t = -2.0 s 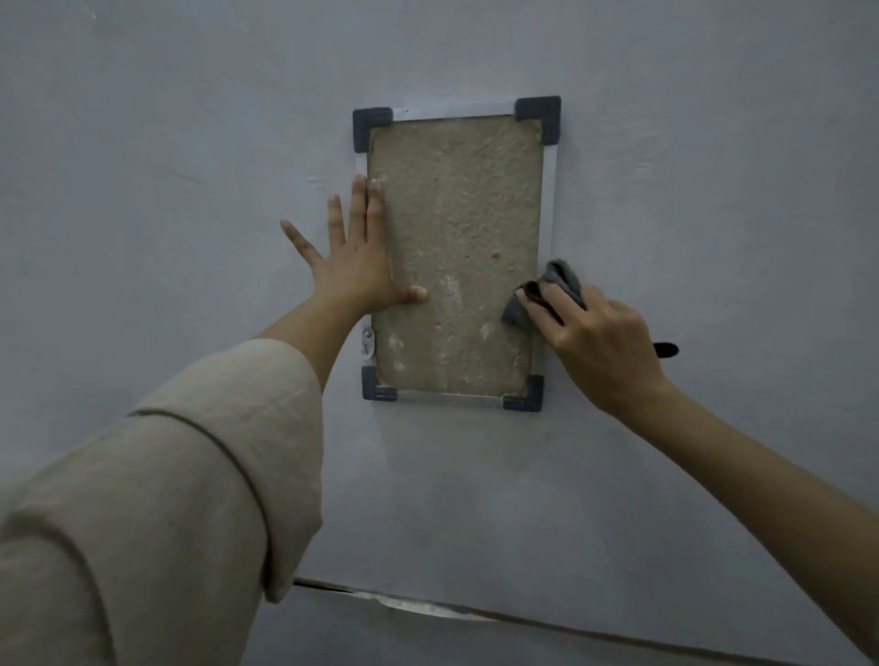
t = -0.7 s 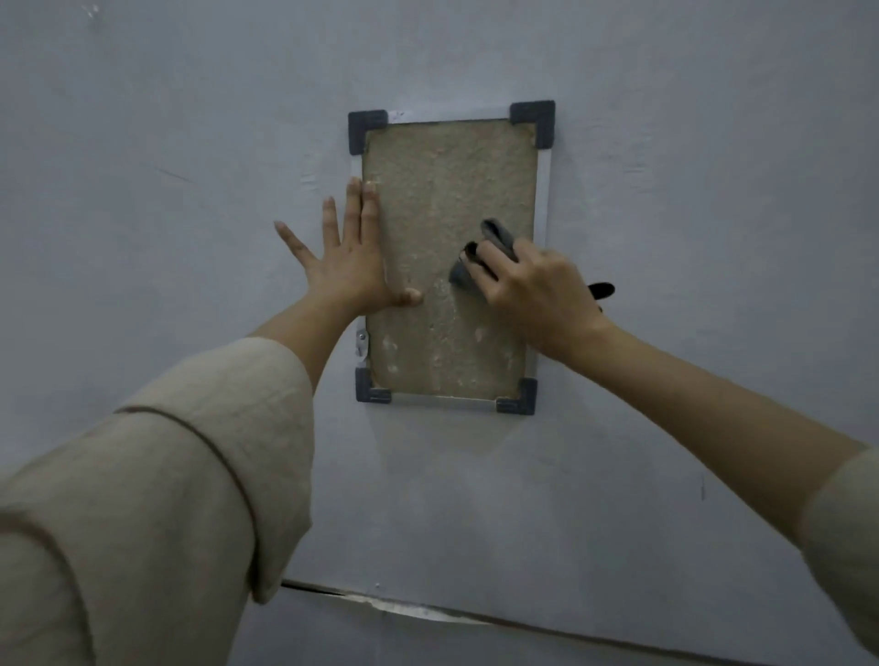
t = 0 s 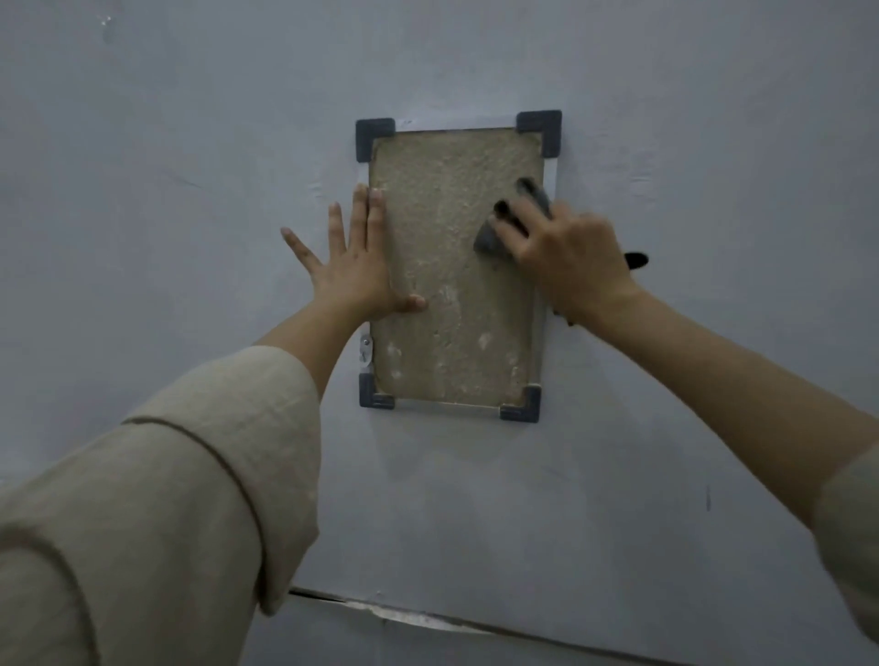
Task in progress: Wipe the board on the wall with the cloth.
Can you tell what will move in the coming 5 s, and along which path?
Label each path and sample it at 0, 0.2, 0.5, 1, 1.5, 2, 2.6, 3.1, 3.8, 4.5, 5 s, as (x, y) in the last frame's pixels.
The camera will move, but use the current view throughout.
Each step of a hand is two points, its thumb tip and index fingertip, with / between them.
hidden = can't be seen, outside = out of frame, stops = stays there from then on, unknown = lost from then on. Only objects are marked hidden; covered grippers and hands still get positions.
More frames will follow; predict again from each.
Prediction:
dark grey cloth: (516, 222) (503, 280) (539, 229) (533, 240) (494, 302) (513, 268) (538, 285) (532, 299) (499, 279) (506, 229) (494, 263)
right hand: (525, 234)/(508, 233) (518, 288)/(498, 280) (539, 242)/(520, 232) (541, 255)/(526, 254) (511, 310)/(500, 311) (526, 277)/(509, 274) (557, 298)/(533, 291) (551, 307)/(534, 314) (514, 288)/(497, 289) (513, 254)/(499, 246) (507, 272)/(490, 272)

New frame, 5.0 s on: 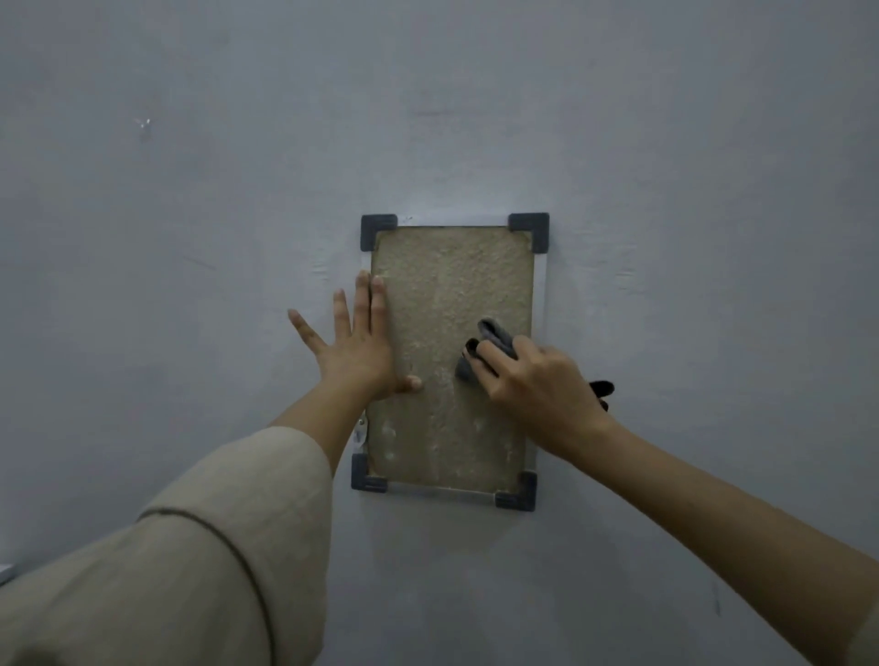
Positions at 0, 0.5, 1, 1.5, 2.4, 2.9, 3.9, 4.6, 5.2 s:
dark grey cloth: (489, 350) (493, 343) (528, 289) (523, 319) (473, 322) (538, 240) (457, 262) (467, 252) (454, 376)
left hand: (426, 376)/(371, 275) (426, 376)/(371, 275) (428, 377)/(371, 276) (428, 377)/(372, 276) (427, 378)/(372, 275) (427, 376)/(372, 275) (404, 397)/(374, 277) (407, 396)/(374, 276) (426, 323)/(428, 311)
right hand: (501, 360)/(485, 357) (511, 354)/(491, 345) (539, 310)/(516, 303) (536, 340)/(512, 329) (485, 351)/(476, 343) (548, 257)/(532, 248) (459, 273)/(458, 274) (466, 286)/(469, 298) (416, 343)/(430, 261)

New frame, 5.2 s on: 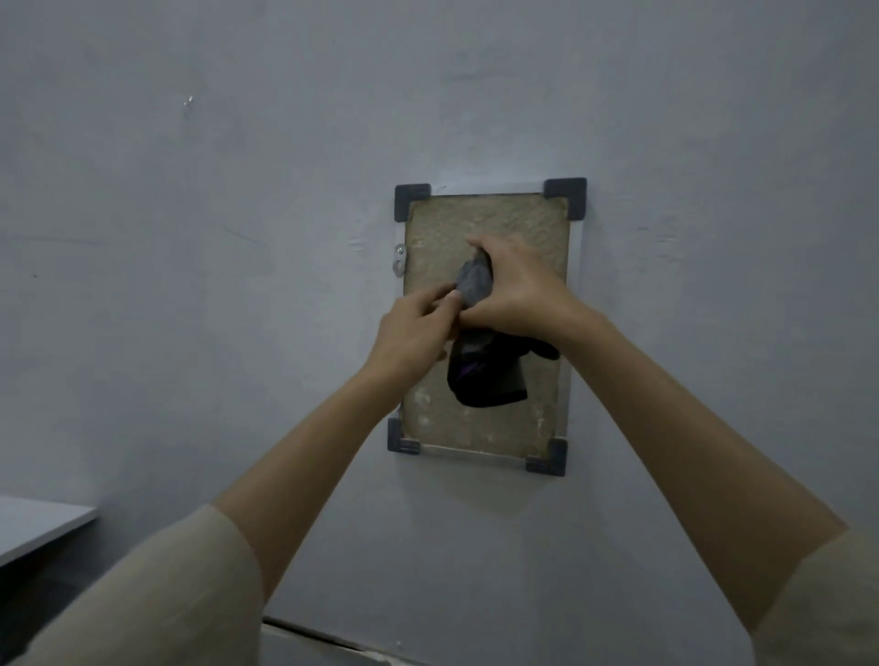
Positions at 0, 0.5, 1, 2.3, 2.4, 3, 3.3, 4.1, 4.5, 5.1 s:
dark grey cloth: (486, 343) (445, 332) (491, 292) (502, 291) (493, 284) (488, 226) (483, 223) (428, 230) (449, 238) (413, 310)
left hand: (459, 291)/(461, 280) (475, 314)/(477, 255) (463, 305)/(498, 268) (467, 299)/(511, 249) (456, 287)/(502, 242) (454, 231)/(488, 184) (446, 223)/(481, 181) (398, 231)/(425, 192) (413, 238)/(455, 192) (375, 326)/(410, 276)
right hand: (449, 311)/(463, 230) (466, 320)/(505, 203) (545, 353)/(548, 208) stops

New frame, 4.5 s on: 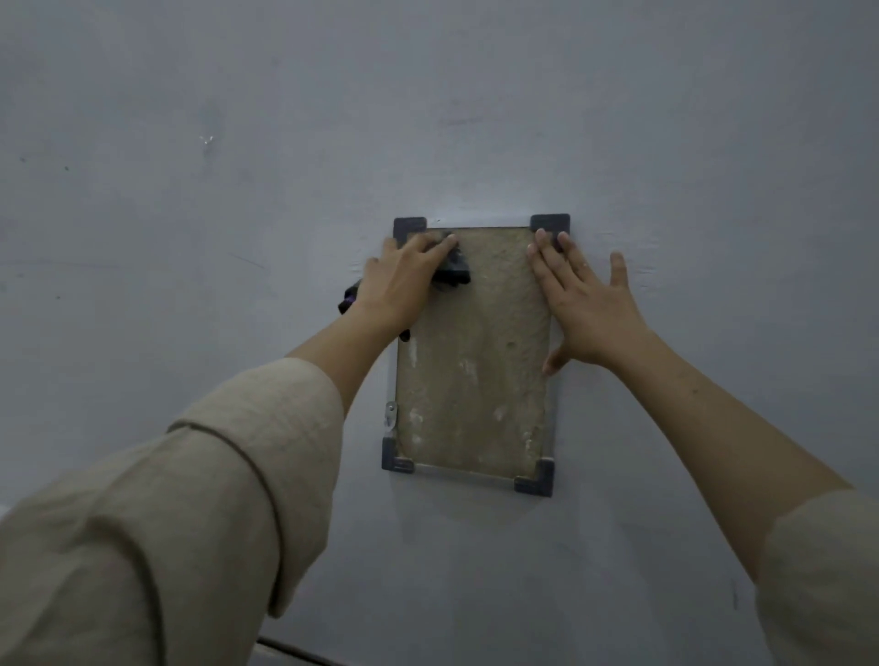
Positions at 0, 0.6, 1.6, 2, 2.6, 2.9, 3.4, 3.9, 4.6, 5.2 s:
dark grey cloth: (442, 266) (408, 333) (400, 355) (422, 370) (408, 376) (414, 377) (411, 359) (447, 379) (461, 381) (454, 365)
left hand: (409, 266)/(449, 225) (371, 348)/(406, 301) (372, 376)/(383, 326) (387, 399)/(402, 336) (381, 394)/(395, 341) (386, 391)/(403, 342) (386, 381)/(398, 330) (416, 386)/(448, 347) (431, 380)/(470, 349) (418, 370)/(454, 332)

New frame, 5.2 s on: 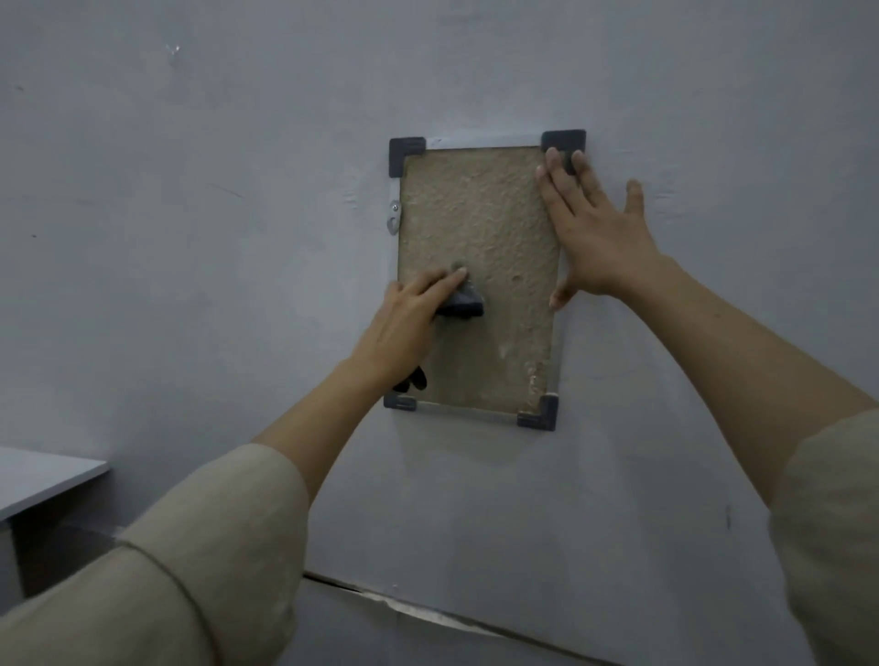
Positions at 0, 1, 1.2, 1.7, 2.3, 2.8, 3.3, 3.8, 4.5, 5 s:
dark grey cloth: (456, 301) (483, 342) (456, 308) (499, 333) (500, 363) (496, 362) (497, 335) (520, 381) (508, 402) (492, 378)
left hand: (418, 306)/(456, 265) (443, 346)/(488, 297) (432, 340)/(440, 278) (469, 364)/(481, 297) (461, 378)/(492, 322) (449, 368)/(497, 320) (452, 355)/(493, 301) (478, 377)/(537, 340) (455, 402)/(518, 366) (442, 390)/(493, 344)
right hand: (544, 312)/(546, 166) (544, 311)/(546, 164) (543, 312)/(545, 166) (545, 313)/(547, 165) (549, 342)/(551, 202) (550, 355)/(550, 217) stops

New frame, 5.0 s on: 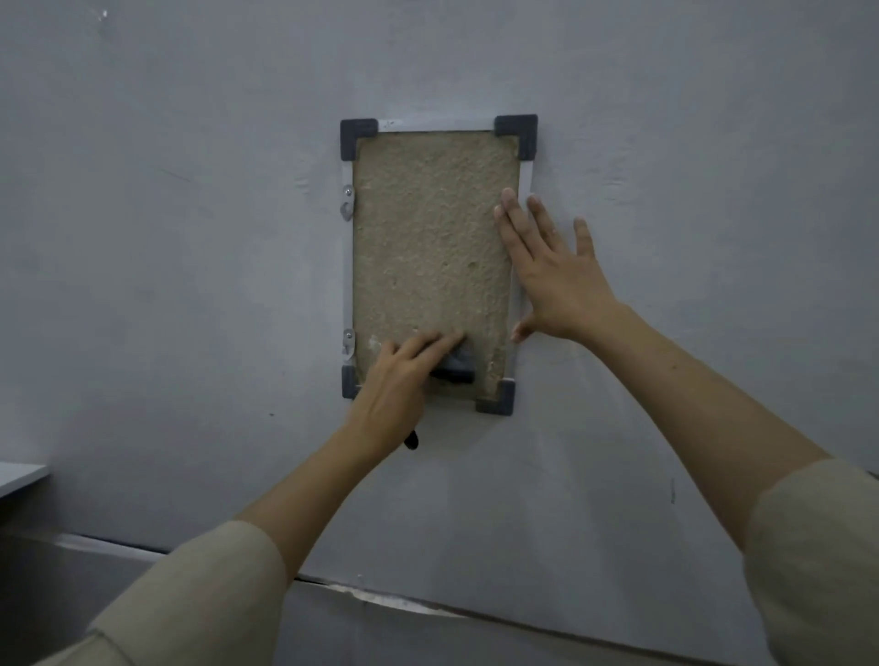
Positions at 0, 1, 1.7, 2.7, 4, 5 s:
dark grey cloth: (450, 365) (486, 397) (481, 407) (464, 287) (465, 373) (418, 359)
left hand: (401, 378)/(451, 332) (438, 382)/(502, 352) (434, 399)/(496, 366) (423, 291)/(468, 256) (423, 358)/(480, 325) (377, 391)/(409, 329)

